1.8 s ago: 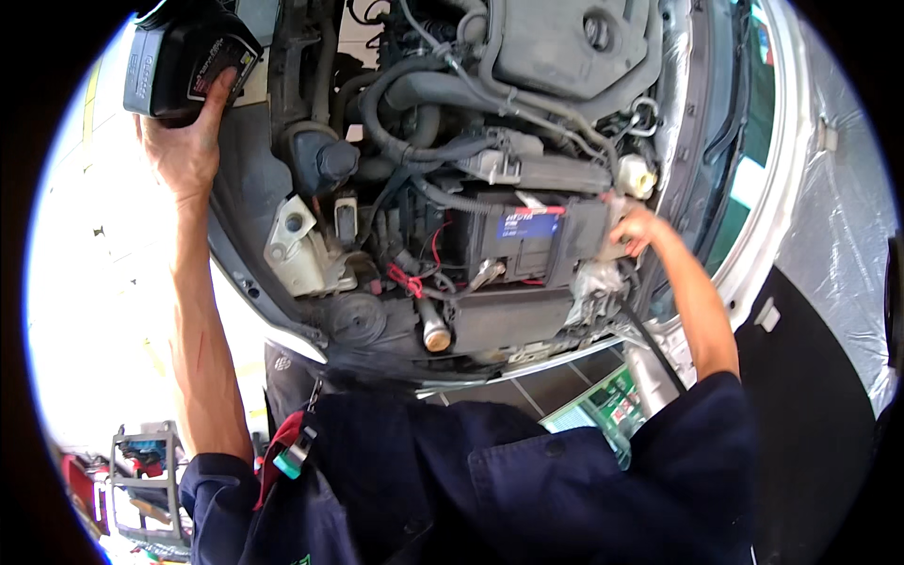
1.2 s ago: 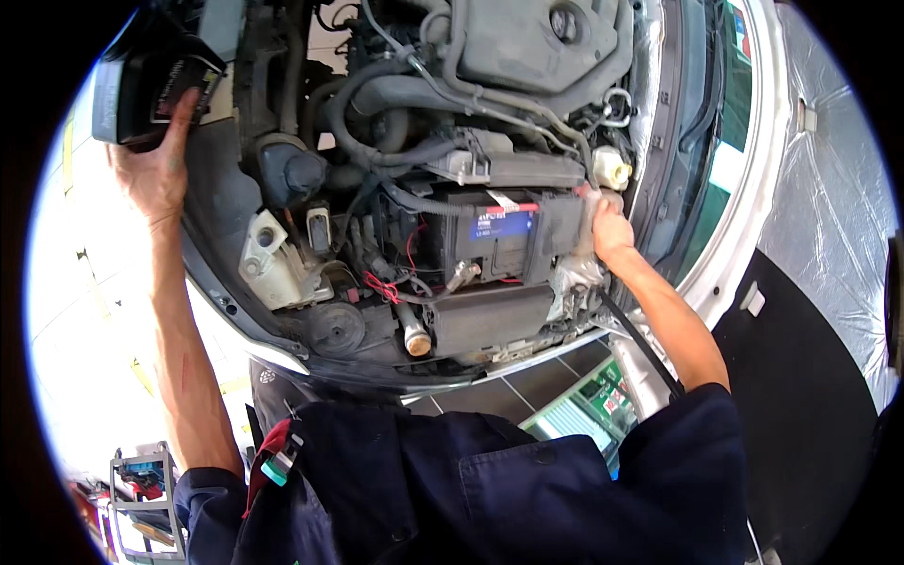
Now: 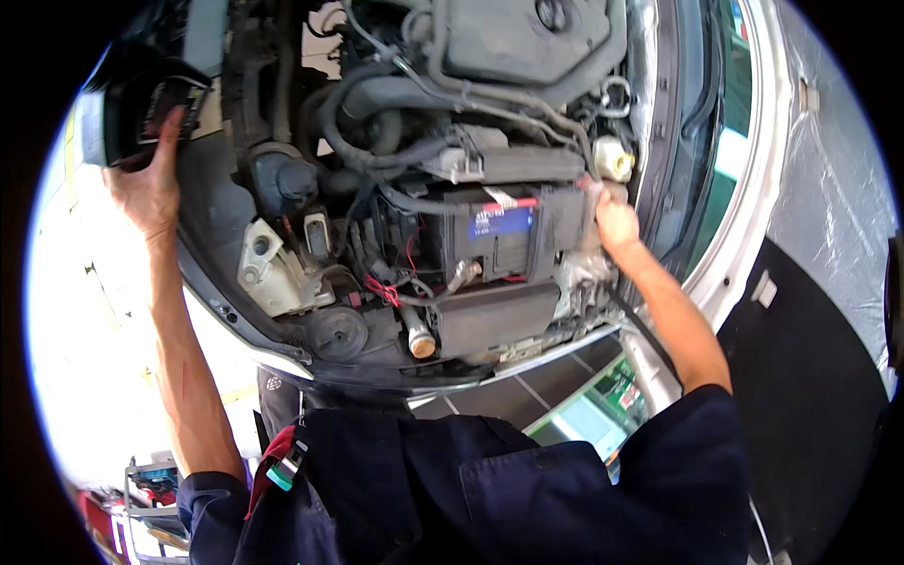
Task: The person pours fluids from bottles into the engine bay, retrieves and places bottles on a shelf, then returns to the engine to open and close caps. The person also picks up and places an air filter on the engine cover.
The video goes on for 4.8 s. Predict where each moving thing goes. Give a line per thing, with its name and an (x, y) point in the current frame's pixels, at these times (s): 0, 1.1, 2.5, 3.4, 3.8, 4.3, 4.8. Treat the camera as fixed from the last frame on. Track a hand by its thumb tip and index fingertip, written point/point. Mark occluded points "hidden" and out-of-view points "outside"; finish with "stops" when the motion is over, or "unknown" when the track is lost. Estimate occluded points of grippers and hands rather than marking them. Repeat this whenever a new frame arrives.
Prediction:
black plastic fluid bottle: (147, 107) (195, 73) (138, 116) (137, 115) (127, 119) (129, 115) (119, 125)
left hand: (176, 111)/(125, 118) (216, 100)/(160, 88) (175, 120)/(132, 117) (166, 117)/(136, 117) (155, 121)/(128, 127) (162, 116)/(134, 127) (157, 129)/(136, 127)

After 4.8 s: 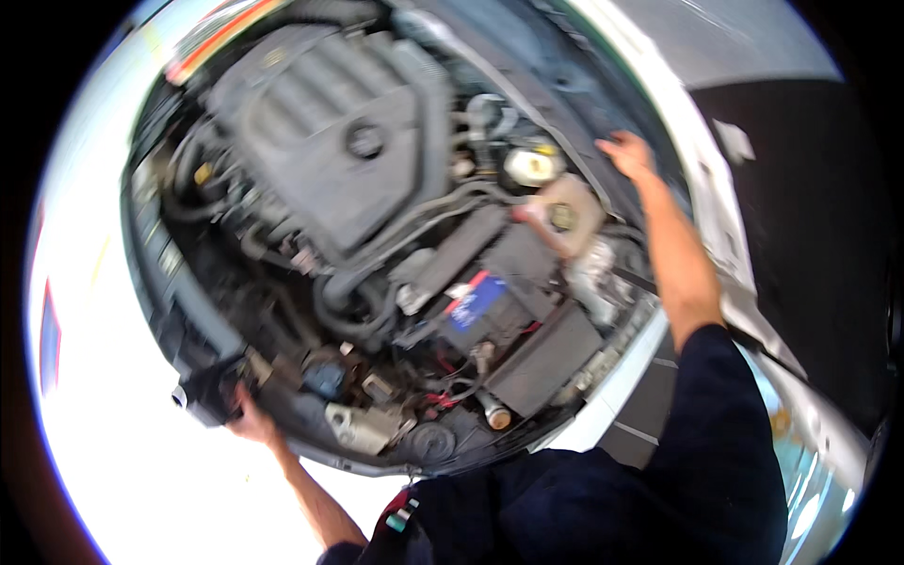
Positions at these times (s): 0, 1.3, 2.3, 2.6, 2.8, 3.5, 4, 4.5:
black plastic fluid bottle: (212, 391) (231, 457) outside outside outside (123, 528) hidden hidden
red bottle cap: hidden (208, 468) outside (233, 512) (207, 463) (102, 341) (185, 312) (143, 203)
left hand: (237, 384)/(223, 386) (252, 457)/(212, 463) outside outside outside (128, 526)/(132, 532) unknown
right hand: (598, 146)/(616, 136) (516, 199)/(517, 181) outside (219, 542)/(221, 536) (199, 463)/(199, 458) (98, 342)/(102, 340) (174, 309)/(186, 311) (141, 204)/(148, 206)

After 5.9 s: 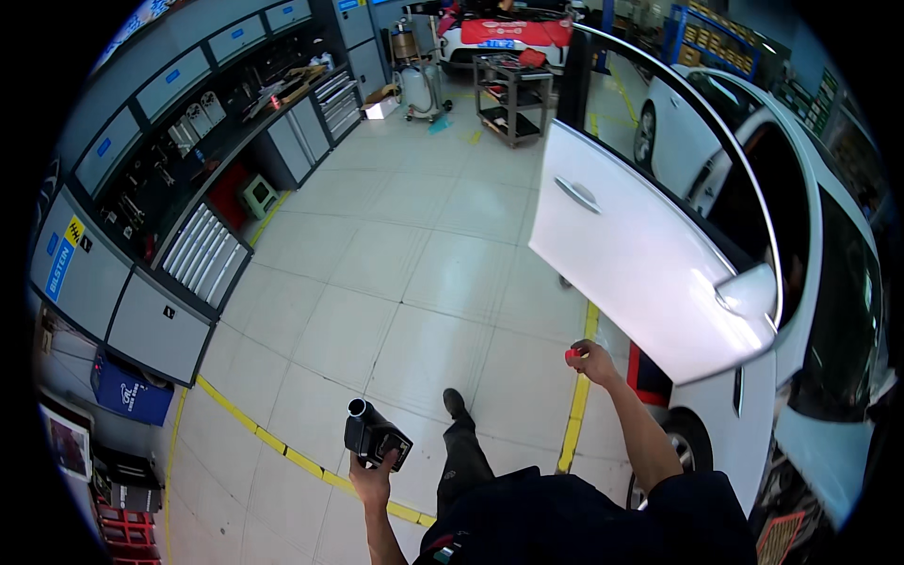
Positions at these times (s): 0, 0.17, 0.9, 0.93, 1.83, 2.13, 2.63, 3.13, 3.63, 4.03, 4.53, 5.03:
black plastic fluid bottle: (376, 436) (361, 370) (360, 149) (357, 144) (369, 46) (378, 17) outside outside (399, 3) (382, 12) (449, 81) (438, 125)
red bottle cap: (572, 356) (562, 314) (524, 247) (514, 212) (500, 123) (496, 104) (484, 114) (472, 124) (459, 135) (448, 119) (448, 74) (421, 127)
left hand: (395, 453)/(371, 441) (377, 380)/(357, 372) (367, 152)/(356, 155) (367, 147)/(357, 150) (373, 47)/(365, 51) (380, 20)/(372, 20) outside outside outside (384, 17)/(377, 16) (441, 81)/(448, 79) (442, 122)/(449, 123)
right hand: (572, 361)/(576, 352) (562, 321)/(567, 313) (521, 249)/(520, 248) (517, 221)/(517, 220) (497, 168)/(495, 170) (495, 102)/(499, 104) (479, 137)/(474, 137) (467, 121)/(465, 121) (454, 135)/(455, 137) (450, 116)/(455, 121) (444, 75)/(453, 73) (422, 123)/(415, 132)

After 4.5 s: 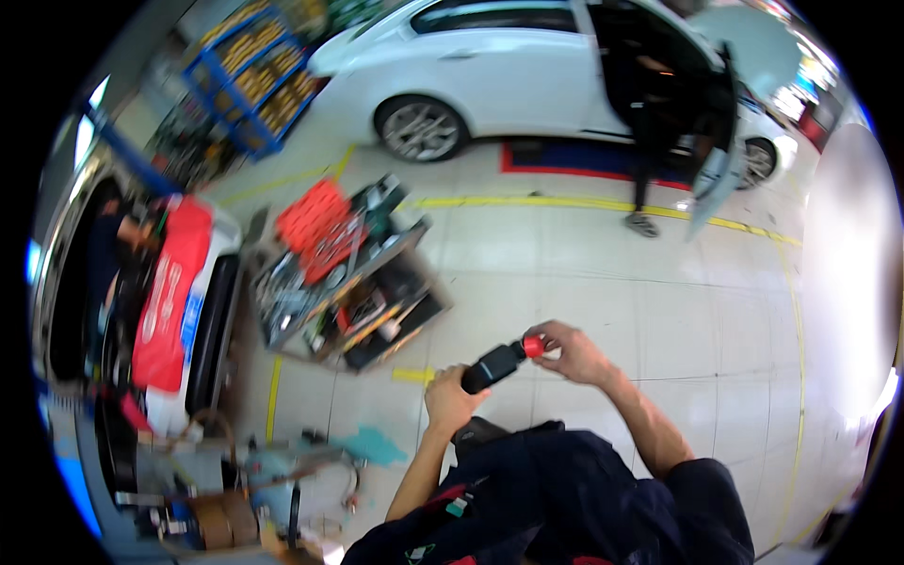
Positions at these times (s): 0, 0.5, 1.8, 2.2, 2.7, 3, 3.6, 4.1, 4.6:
black plastic fluid bottle: (490, 369) (706, 310) (827, 206) (829, 183) (819, 143) (816, 135) (782, 95) (769, 79) (744, 68)
red bottle cap: (533, 346) (773, 288) (846, 183) (845, 167) (830, 127) (824, 122) (791, 85) (774, 70) (746, 57)
left hand: (484, 392)/(465, 378) (685, 316)/(688, 300) (818, 211)/(817, 207) (822, 185)/(821, 183) (817, 148)/(815, 149) (812, 139)/(810, 136) (781, 103)/(777, 96) (753, 85)/(749, 84) (742, 88)/(742, 90)
right hand: (540, 357)/(534, 332) (728, 325)/(726, 341) (835, 222)/(835, 224) (834, 197)/(835, 197) (825, 151)/(824, 150) (822, 142)/(820, 146) (784, 98)/(784, 99) (771, 85)/(770, 84) (746, 73)/(743, 71)

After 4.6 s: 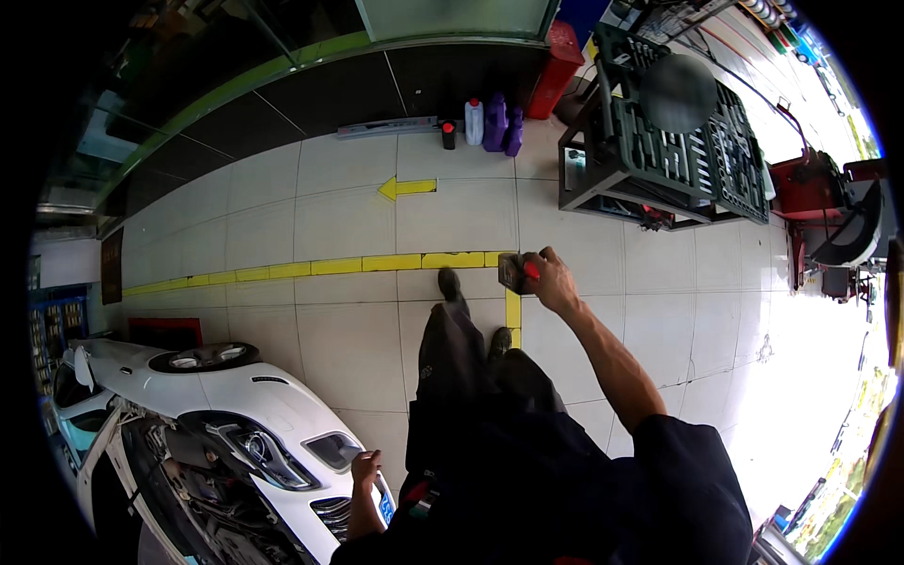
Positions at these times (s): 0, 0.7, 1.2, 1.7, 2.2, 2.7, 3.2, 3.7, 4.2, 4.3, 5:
black plastic fluid bottle: (516, 273) (457, 139) (449, 128) (449, 128) (449, 128) (449, 128) hidden hidden hidden hidden hidden
red bottle cap: (533, 268) (448, 116) (436, 96) (436, 96) hidden hidden hidden hidden hidden hidden hidden
left hand: (377, 452)/(375, 454) (395, 391)/(396, 396) (390, 342)/(392, 348) (431, 352)/(434, 357) (453, 383)/(455, 384) (432, 433)/(439, 434) (477, 443)/(489, 441) (325, 541)/(331, 544) (305, 543)/(310, 549) stops
right hand: (532, 280)/(527, 258) (470, 142)/(467, 138) (467, 155)/(471, 143) (505, 197)/(510, 196) (479, 172)/(482, 171) (446, 196)/(450, 198) (302, 268)/(309, 264) (186, 452)/(182, 446) (180, 481)/(171, 479) stops

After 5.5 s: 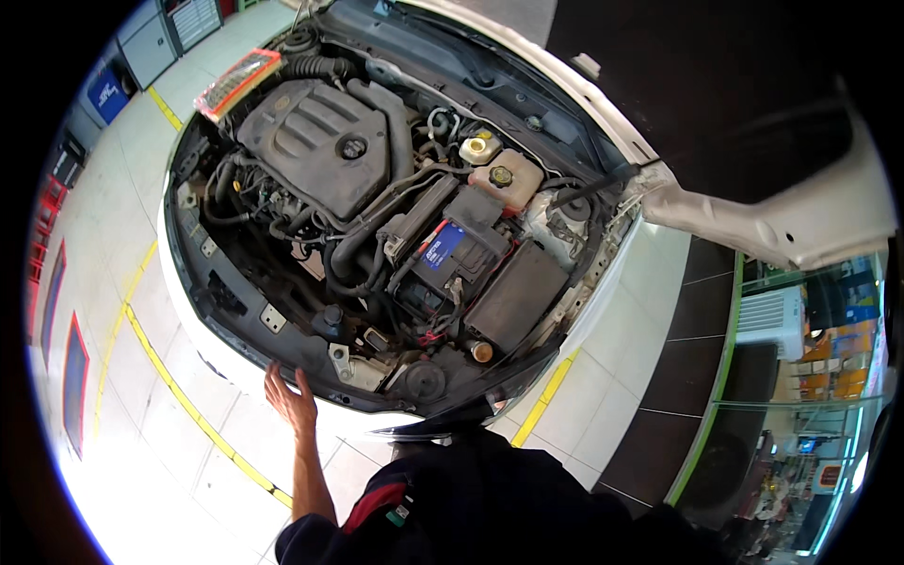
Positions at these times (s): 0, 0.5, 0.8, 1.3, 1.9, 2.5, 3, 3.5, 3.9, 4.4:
red-framed yellow air filter: (237, 82) (237, 82) (237, 82) (237, 82) (237, 82) (237, 82) (237, 82) (237, 82) (237, 82) (244, 101)
left hand: (295, 375)/(275, 367) (340, 455)/(328, 456) (348, 473)/(339, 478) (363, 471)/(354, 475) (376, 514)/(371, 519) (280, 500)/(275, 496) (173, 466)/(173, 463) (158, 459)/(162, 464) (112, 361)/(115, 365) (124, 167)/(127, 169)
right hand: (551, 470)/(549, 470) (528, 463)/(526, 464) (538, 458)/(533, 457) (529, 454)/(530, 456) (549, 458)/(546, 455) (424, 414)/(425, 407) (251, 328)/(256, 321) (189, 200)/(196, 196) (206, 132)/(215, 125) (217, 114)/(225, 114)

